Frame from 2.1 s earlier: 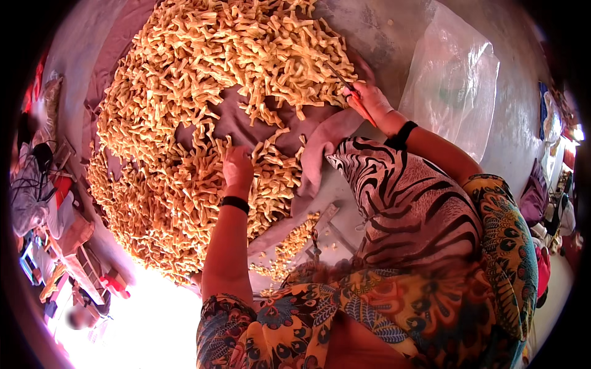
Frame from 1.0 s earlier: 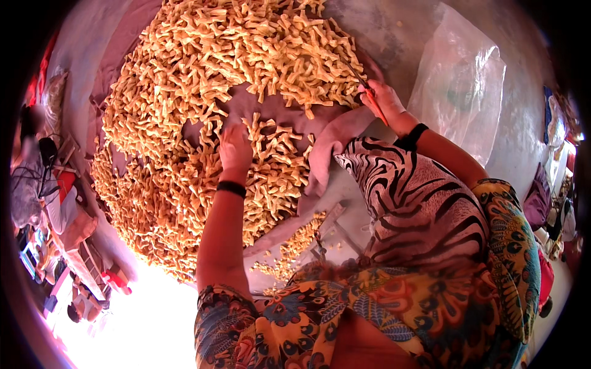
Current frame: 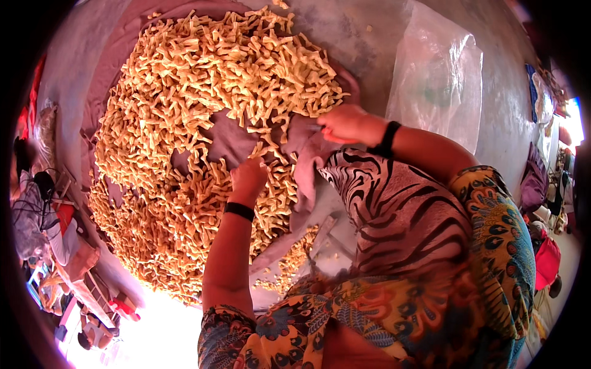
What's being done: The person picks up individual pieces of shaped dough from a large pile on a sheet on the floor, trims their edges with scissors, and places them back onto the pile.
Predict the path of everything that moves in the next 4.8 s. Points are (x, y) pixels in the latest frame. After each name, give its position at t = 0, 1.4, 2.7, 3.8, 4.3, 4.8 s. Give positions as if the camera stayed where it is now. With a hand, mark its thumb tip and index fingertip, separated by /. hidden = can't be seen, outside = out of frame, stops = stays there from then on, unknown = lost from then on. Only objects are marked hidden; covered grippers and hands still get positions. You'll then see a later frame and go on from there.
orange-handled scissors: (320, 125) (340, 72) (369, 82) (345, 125) stops
left hand: (261, 167)/(262, 164) (325, 159)/(323, 149) (276, 181)/(283, 164) (261, 194)/(268, 179) (297, 130)/(290, 131) (242, 138)/(241, 139)
right hand: (327, 131)/(332, 129) (340, 78)/(333, 65) (368, 87)/(368, 77) (349, 134)/(343, 122) stops

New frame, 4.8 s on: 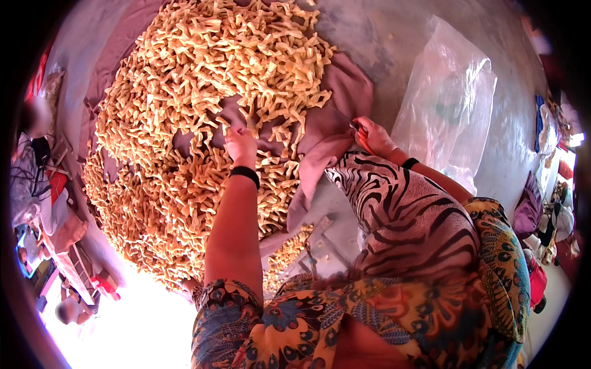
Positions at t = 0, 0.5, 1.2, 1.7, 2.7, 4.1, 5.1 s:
orange-handled scissors: (357, 130) (367, 119) (317, 142) (316, 139) (327, 137) (359, 111) (349, 110)
shaped dough piece: (240, 132) (241, 135) (245, 134) (270, 133) hidden hidden hidden
left hand: (248, 130)/(247, 131) (244, 145)/(244, 143) (243, 147)/(240, 146) (268, 143)/(261, 141) (286, 219)/(286, 216) (286, 136)/(285, 135) (272, 146)/(274, 140)
right hand: (357, 135)/(355, 125) (361, 124)/(359, 113) (323, 152)/(314, 137) (318, 152)/(310, 139) (328, 143)/(326, 139) (357, 104)/(350, 108) (347, 111)/(343, 115)

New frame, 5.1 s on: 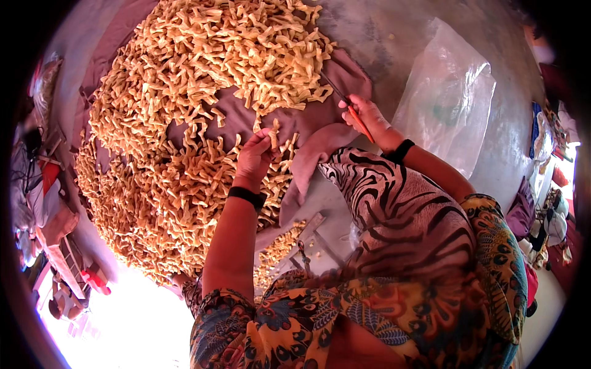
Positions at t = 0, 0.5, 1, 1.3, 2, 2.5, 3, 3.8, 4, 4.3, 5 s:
orange-handled scissors: (349, 105) (363, 103) (360, 102) (359, 101) (355, 102) (362, 103) (358, 103) (357, 106) (347, 107) (326, 124) (327, 129)
shaped dough piece: hidden hidden hidden hidden hidden hidden (240, 113) (243, 105) (242, 112) (254, 116) (284, 111)
left hand: (269, 137)/(271, 131) (278, 108)/(283, 85) (256, 175)/(268, 165) (251, 100)/(262, 79) (212, 134)/(220, 132) (241, 111)/(242, 88) (237, 128)/(233, 114) (242, 116)/(243, 113) (240, 125)/(240, 119) (248, 123)/(246, 121) (282, 117)/(280, 117)
right hand: (347, 106)/(343, 109) (355, 105)/(361, 103) (353, 106)/(356, 103) (353, 104)/(357, 102) (350, 105)/(354, 103) (356, 108)/(358, 102) (353, 109)/(355, 103) (352, 111)/(353, 103) (341, 114)/(339, 106) (327, 135)/(321, 122) (329, 136)/(326, 128)

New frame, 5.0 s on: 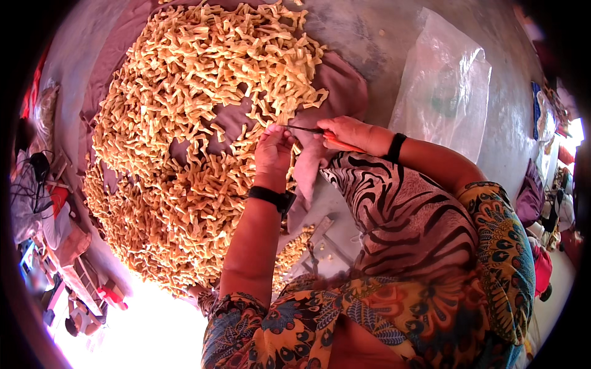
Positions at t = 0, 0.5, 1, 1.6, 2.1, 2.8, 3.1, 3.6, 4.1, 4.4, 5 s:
orange-handled scissors: (325, 134) (325, 134) (328, 137) (337, 140) (348, 151) (329, 110) (333, 143) (346, 110) (337, 117) (329, 125) (314, 80)
left hand: (279, 127)/(277, 127) (285, 130)/(281, 131) (289, 135)/(284, 135) (316, 207)/(313, 208) (289, 177)/(289, 171) (277, 138)/(284, 116) (263, 175)/(270, 171) (276, 114)/(276, 110) (247, 146)/(249, 146) (249, 146)/(246, 146) (242, 156)/(244, 151)
right hand: (328, 141)/(324, 133) (327, 143)/(323, 135) (328, 143)/(328, 139) (342, 142)/(343, 138) (354, 147)/(349, 145) (332, 108)/(333, 109) (337, 142)/(340, 140) (349, 113)/(349, 113) (336, 126)/(339, 121) (327, 133)/(331, 128) (318, 80)/(322, 77)

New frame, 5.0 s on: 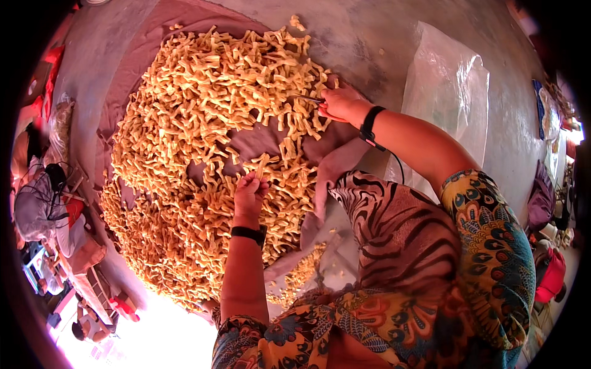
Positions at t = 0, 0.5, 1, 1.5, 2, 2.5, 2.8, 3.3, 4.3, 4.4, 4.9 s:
orange-handled scissors: (319, 103) (331, 143) (319, 162) (320, 159) (319, 159) (319, 159) (325, 162) (338, 147) (327, 160) stops
shaped dough piece: (261, 167) (259, 163) (266, 159) (275, 152) (279, 154) (283, 154) hidden hidden hidden hidden hidden
shaped dough piece: hidden hidden hidden hidden hidden hidden hidden hidden (274, 147) (276, 147) (292, 150)
left hand: (255, 177)/(257, 173) (255, 177)/(253, 173) (264, 165)/(262, 166) (271, 161)/(270, 160) (277, 162)/(274, 160) (283, 163)/(280, 163) (289, 179)/(288, 180) (320, 213)/(324, 211) (272, 161)/(274, 159) (273, 161)/(274, 160) (290, 160)/(291, 161)
right hand: (324, 103)/(327, 100) (331, 147)/(333, 140) (322, 172)/(323, 162) (320, 167)/(321, 161) (320, 169)/(316, 161) (318, 168)/(318, 162) (323, 170)/(325, 164) (336, 155)/(341, 149) (328, 170)/(330, 160) stops

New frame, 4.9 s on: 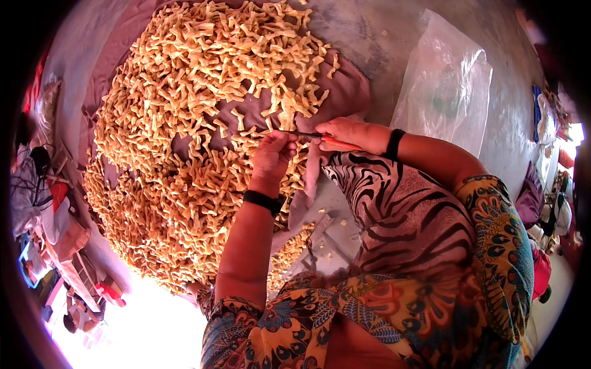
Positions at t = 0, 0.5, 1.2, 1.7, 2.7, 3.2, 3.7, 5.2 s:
orange-handled scissors: (321, 137) (330, 138) (350, 106) (354, 107) (327, 111) (312, 104) (314, 100) (312, 134)
shaped dough piece: hidden hidden hidden hidden (264, 131) (302, 134) (294, 132) (287, 123)
left hand: (283, 134)/(283, 136) (298, 149)/(300, 150) (274, 123)/(276, 116) (265, 163)/(278, 148) (259, 145)/(262, 146) (296, 146)/(303, 150) (283, 141)/(289, 140) (272, 135)/(272, 136)
right hand: (322, 149)/(325, 139) (330, 145)/(334, 139) (346, 113)/(354, 110) (346, 112)/(354, 108) (318, 124)/(323, 116) (304, 117)/(305, 119) (303, 113)/(305, 111) (309, 143)/(312, 134)

